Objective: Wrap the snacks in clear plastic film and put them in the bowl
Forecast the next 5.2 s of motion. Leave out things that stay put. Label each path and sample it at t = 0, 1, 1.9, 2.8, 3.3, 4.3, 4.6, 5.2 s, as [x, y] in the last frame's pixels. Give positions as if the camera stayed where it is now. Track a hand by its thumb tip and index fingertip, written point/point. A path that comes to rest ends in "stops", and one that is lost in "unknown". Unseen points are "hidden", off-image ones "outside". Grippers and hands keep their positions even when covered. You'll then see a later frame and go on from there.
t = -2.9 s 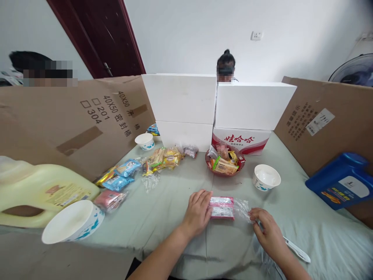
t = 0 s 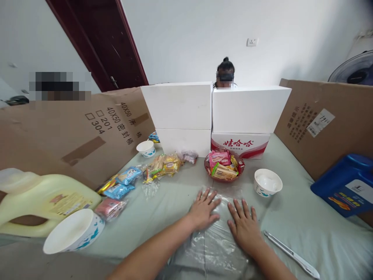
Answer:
clear plastic film: [219, 237] [219, 220] [213, 224] [223, 218] [219, 216] stops
left hand: [218, 214]/[221, 201] [192, 215]/[194, 218] [188, 210]/[189, 206] [202, 201]/[206, 200] [225, 232]/[224, 208] [186, 220]/[188, 223] [190, 204]/[192, 205] [207, 214]/[209, 208]
right hand: [230, 220]/[228, 204] [254, 233]/[249, 230] [239, 212]/[238, 205] [242, 209]/[239, 201] [235, 208]/[231, 200] [250, 237]/[246, 235] [244, 213]/[243, 214] [216, 235]/[215, 211]

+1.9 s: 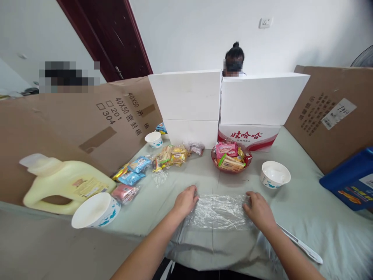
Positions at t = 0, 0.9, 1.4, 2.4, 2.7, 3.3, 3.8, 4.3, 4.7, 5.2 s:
clear plastic film: [220, 212] [229, 207] [226, 204] [225, 206] [224, 204] [224, 204] [236, 231] [234, 217] [229, 211] [233, 213]
left hand: [196, 197]/[197, 194] [209, 190]/[213, 189] [232, 219]/[231, 198] [194, 207]/[197, 209] [198, 193]/[199, 194] [214, 202]/[216, 197] [228, 212]/[229, 198] [233, 232]/[239, 206] [221, 208]/[228, 198] [233, 215]/[239, 204]
right hand: [245, 202]/[244, 195] [249, 199]/[246, 191] [242, 197]/[238, 190] [256, 224]/[252, 223] [250, 203]/[249, 204] [223, 221]/[222, 200] [259, 266]/[247, 255] [242, 214]/[237, 217] [235, 201]/[234, 199] [240, 223]/[239, 209]

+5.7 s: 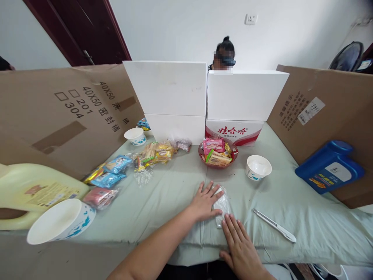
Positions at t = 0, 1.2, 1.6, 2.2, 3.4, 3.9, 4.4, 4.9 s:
clear plastic film: [222, 208] [220, 199] [223, 198] [227, 197] [257, 167] stops
clear plastic film: [182, 145] [182, 145] [182, 145] [182, 145] [182, 145] [182, 145] [203, 185] [216, 194]
bunch of brown and gold snack bars: [183, 145] [183, 145] [183, 145] [183, 145] [183, 145] [181, 145] [203, 185] [217, 194]
left hand: [221, 208]/[223, 191] [211, 203]/[221, 187] [218, 203]/[220, 192] [209, 194]/[214, 190] [173, 146]/[171, 136] [195, 150]/[193, 146] [199, 185]/[205, 187] [216, 203]/[223, 196]
right hand: [223, 244]/[220, 220] [224, 191]/[224, 194] [230, 191]/[231, 188] [234, 201]/[227, 198] unknown

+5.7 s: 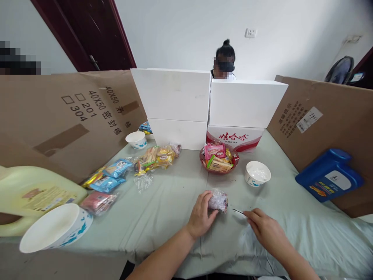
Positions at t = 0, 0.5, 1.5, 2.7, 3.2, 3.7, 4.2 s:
white utility knife: [252, 218] [287, 232] stops
clear plastic film: [217, 201] [218, 206] [214, 233] [212, 221] [211, 216] [215, 219] [211, 222]
bunch of brown and gold snack bars: [217, 201] [216, 207] [211, 220] [210, 182] [215, 151] [215, 154] [215, 154]
left hand: [214, 209]/[213, 195] [215, 211]/[214, 206] [202, 246]/[201, 253] [210, 191]/[212, 176] [214, 151]/[213, 143] [211, 213]/[215, 198] [201, 193]/[201, 181]
right hand: [250, 218]/[243, 214] [225, 216]/[223, 198] [228, 253]/[228, 259] [226, 218]/[223, 205] [222, 218]/[219, 207] [217, 224]/[215, 213] [232, 206]/[239, 191]

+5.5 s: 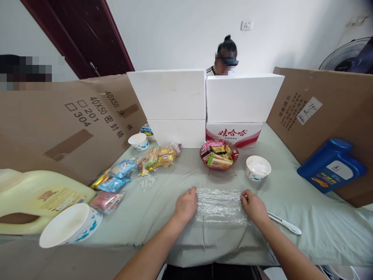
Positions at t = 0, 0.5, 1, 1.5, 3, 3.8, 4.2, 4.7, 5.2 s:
clear plastic film: [220, 206] [222, 206] [220, 208] [220, 210] [220, 201] [230, 217] [229, 207] stops
left hand: [193, 194]/[195, 192] [226, 219]/[228, 198] [211, 215]/[213, 194] [191, 230]/[197, 225] [211, 202]/[214, 195] [230, 236]/[237, 214] [224, 224]/[232, 217] [220, 221]/[230, 218] [227, 203]/[231, 201]
right hand: [243, 196]/[242, 196] [251, 194]/[251, 196] [223, 216]/[226, 195] [247, 238]/[242, 223] [228, 225]/[230, 201] [244, 247]/[231, 247] [225, 192]/[225, 193] [225, 191]/[227, 189] [233, 203]/[229, 200]

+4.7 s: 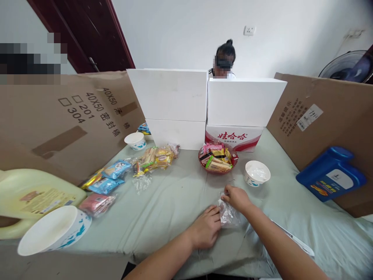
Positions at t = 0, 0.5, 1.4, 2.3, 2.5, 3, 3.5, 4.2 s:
clear plastic film: [228, 213] [230, 214] [231, 213] [231, 212] [228, 208] [229, 207] [223, 206] [257, 166]
left hand: [217, 230]/[227, 226] [225, 209]/[229, 207] [229, 210]/[231, 205] [221, 216]/[228, 219] [217, 213]/[228, 205] [224, 213]/[226, 213] [216, 207]/[223, 203] [213, 206]/[219, 205]
right hand: [223, 197]/[225, 195] [231, 210]/[227, 207] [225, 271]/[228, 234] [236, 229]/[229, 230] [234, 202]/[230, 203] [235, 197]/[235, 199] [219, 222]/[221, 199] [259, 171]/[256, 166]

